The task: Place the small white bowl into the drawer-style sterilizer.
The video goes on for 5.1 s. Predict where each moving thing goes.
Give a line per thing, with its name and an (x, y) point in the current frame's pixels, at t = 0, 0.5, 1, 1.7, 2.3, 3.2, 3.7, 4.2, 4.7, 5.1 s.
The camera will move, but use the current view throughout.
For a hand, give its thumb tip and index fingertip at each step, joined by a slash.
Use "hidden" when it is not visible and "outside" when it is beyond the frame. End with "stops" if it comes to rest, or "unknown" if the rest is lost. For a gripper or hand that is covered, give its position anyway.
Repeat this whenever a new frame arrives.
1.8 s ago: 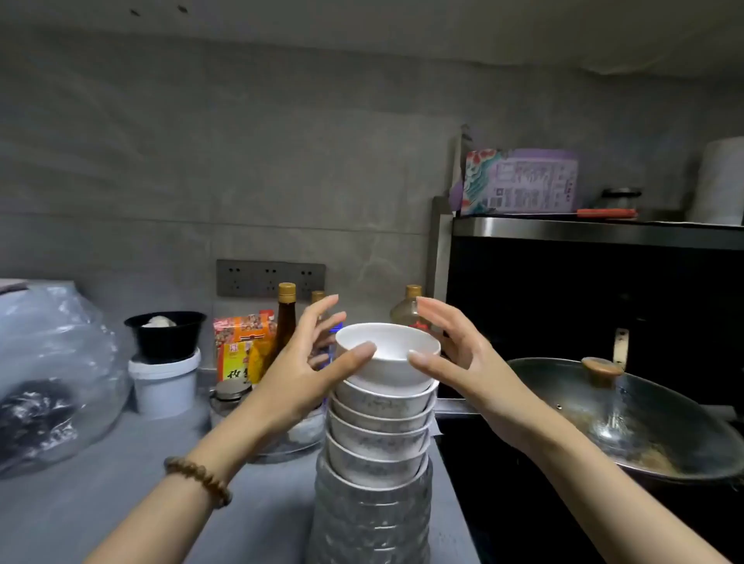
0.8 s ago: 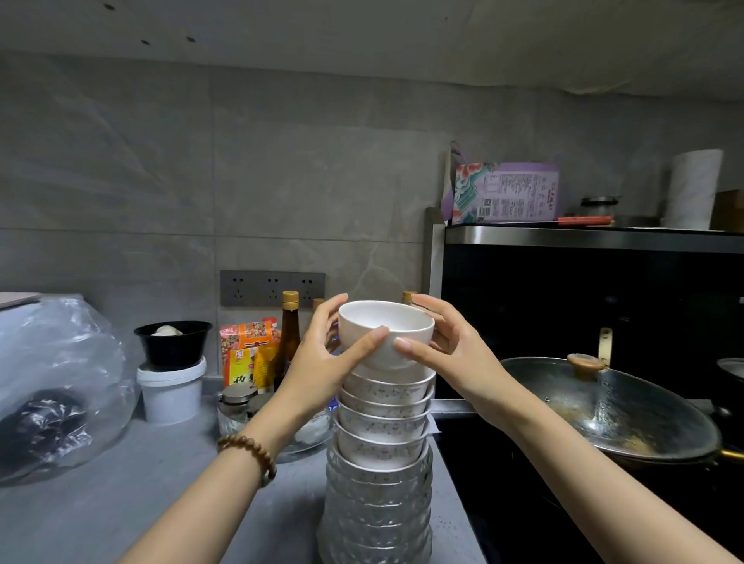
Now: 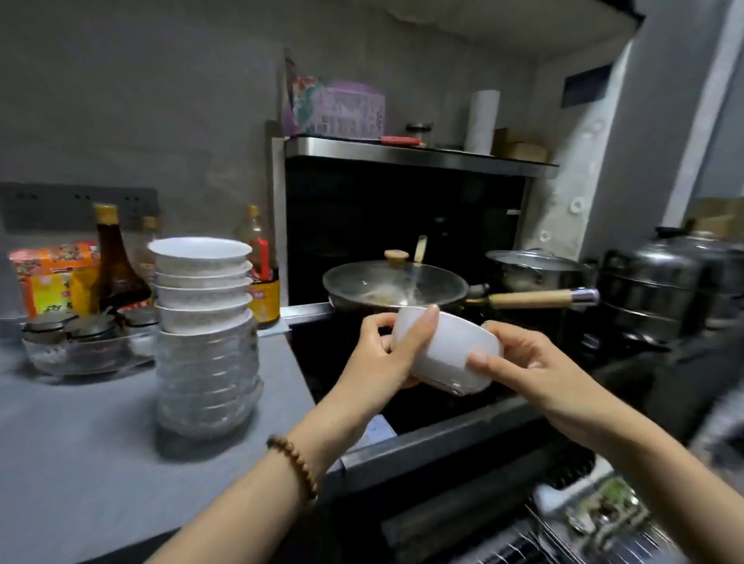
small plain white bowl: (446, 350) (552, 497) (514, 518) (508, 533) (511, 525) hidden hidden hidden hidden hidden
small white floral bowl: (200, 256) (200, 256) (200, 256) (200, 256) (200, 256) (200, 256) (200, 256) (194, 252) (190, 242) (192, 229)
left hand: (436, 310)/(420, 311) (552, 475)/(536, 485) (510, 504)/(504, 517) (499, 514)/(486, 512) (503, 515)/(493, 515) (385, 262)/(366, 218) (197, 255)/(178, 222) (193, 259)/(184, 233) (188, 247)/(177, 234) (192, 231)/(179, 219)
right hand: (465, 360)/(457, 365) (569, 485)/(550, 484) (526, 503)/(522, 504) (513, 517)/(511, 519) (536, 487)/(531, 480) (448, 300)/(430, 267) (257, 256)/(263, 225) (222, 265)/(221, 245) (213, 254)/(218, 239) (216, 239)/(220, 221)

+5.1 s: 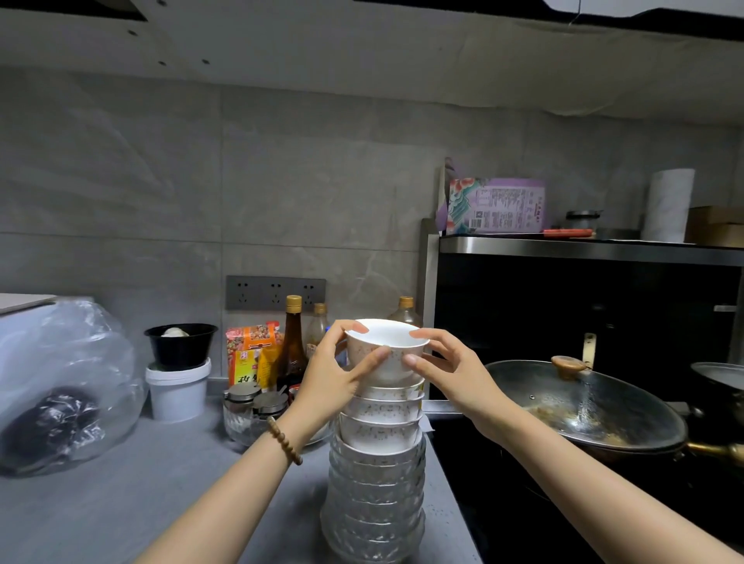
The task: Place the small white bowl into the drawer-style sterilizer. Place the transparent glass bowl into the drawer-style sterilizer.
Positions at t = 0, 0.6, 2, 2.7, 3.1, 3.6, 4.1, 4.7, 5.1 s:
small white floral bowl: (386, 348) (475, 346) outside outside outside outside outside stops
left hand: (386, 350)/(370, 332) (482, 343)/(459, 322) outside outside outside outside outside (478, 417)/(439, 336) (389, 391)/(371, 350)
right hand: (405, 359)/(405, 336) (502, 356)/(499, 336) outside outside outside outside outside (542, 438)/(530, 368) (418, 400)/(420, 360)

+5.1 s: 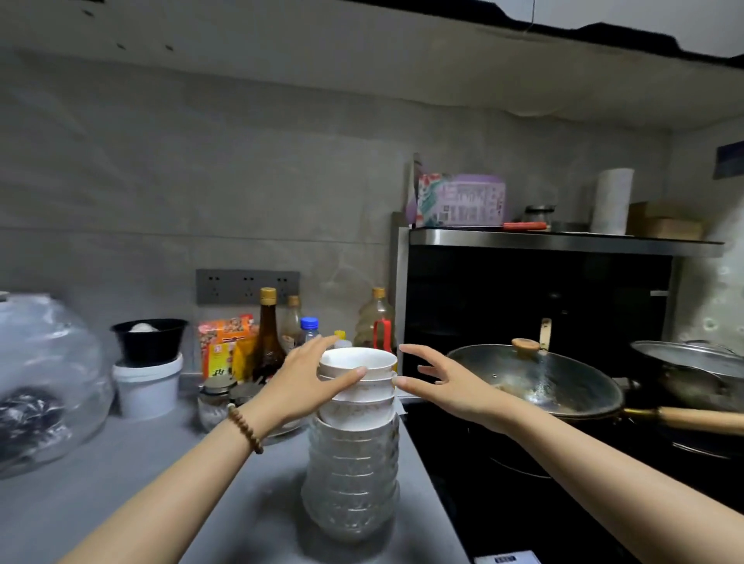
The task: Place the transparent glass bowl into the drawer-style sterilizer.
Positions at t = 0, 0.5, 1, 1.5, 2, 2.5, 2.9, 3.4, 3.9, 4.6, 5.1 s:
small white floral bowl: (358, 364) (359, 365) (364, 343) (563, 393) outside outside outside outside outside outside outside
left hand: (365, 371)/(347, 336) (359, 367)/(347, 351) (366, 337)/(352, 317) (585, 368)/(526, 343) outside outside outside outside outside outside (502, 385)/(483, 339)
right hand: (391, 377)/(393, 343) (375, 371)/(372, 356) (386, 342)/(383, 332) (620, 389)/(607, 407) outside outside outside outside outside outside (584, 420)/(571, 377)

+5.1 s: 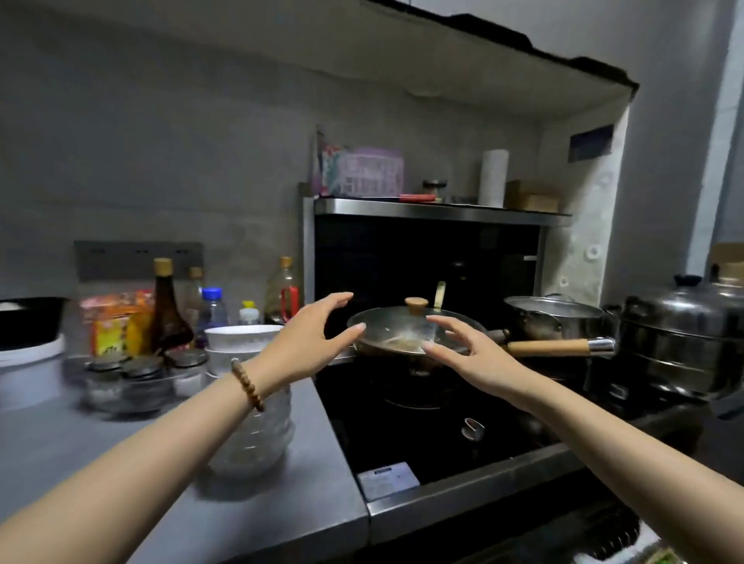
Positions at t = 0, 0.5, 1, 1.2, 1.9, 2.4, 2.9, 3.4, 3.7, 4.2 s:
small white floral bowl: (244, 338) (244, 338) (254, 343) (253, 340) (398, 318) (540, 462) outside outside outside outside
left hand: (363, 323)/(353, 288) (249, 331)/(234, 304) (237, 335)/(237, 332) (240, 331)/(233, 330) (397, 300)/(380, 303) (543, 447)/(525, 445) outside outside outside outside
right hand: (423, 344)/(422, 315) (282, 337)/(290, 311) (256, 342)/(259, 332) (258, 337)/(256, 336) (408, 299)/(398, 303) (565, 448)/(542, 447) outside outside outside outside

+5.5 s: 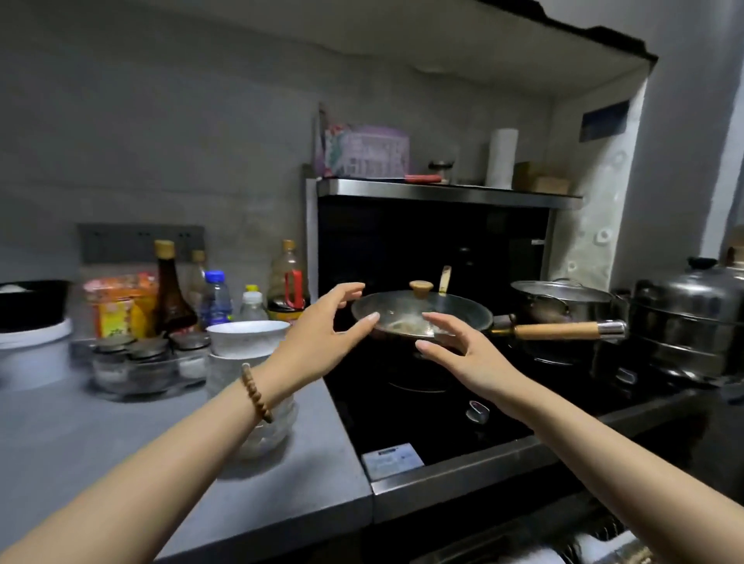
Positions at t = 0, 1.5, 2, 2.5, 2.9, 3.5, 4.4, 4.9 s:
small white floral bowl: (248, 340) (254, 314) (419, 341) (547, 489) outside outside outside outside
left hand: (377, 316)/(367, 282) (247, 294)/(235, 298) (406, 313)/(391, 321) (542, 470)/(520, 464) (508, 548)/(497, 544) outside outside outside/(462, 561)
right hand: (416, 341)/(417, 311) (262, 313)/(264, 304) (438, 325)/(422, 330) (567, 469)/(550, 475) (532, 560)/(525, 560) outside outside outside

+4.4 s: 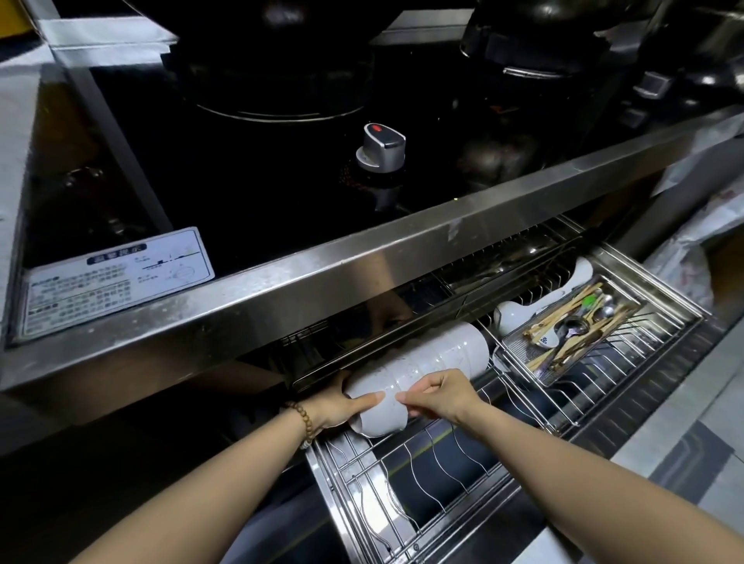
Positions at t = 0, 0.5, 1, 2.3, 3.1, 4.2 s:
left hand: (382, 392)/(349, 369) (393, 380)/(361, 361) (554, 310)/(497, 184) unknown
right hand: (398, 401)/(408, 403) (448, 376)/(444, 380) (618, 307)/(606, 209) unknown

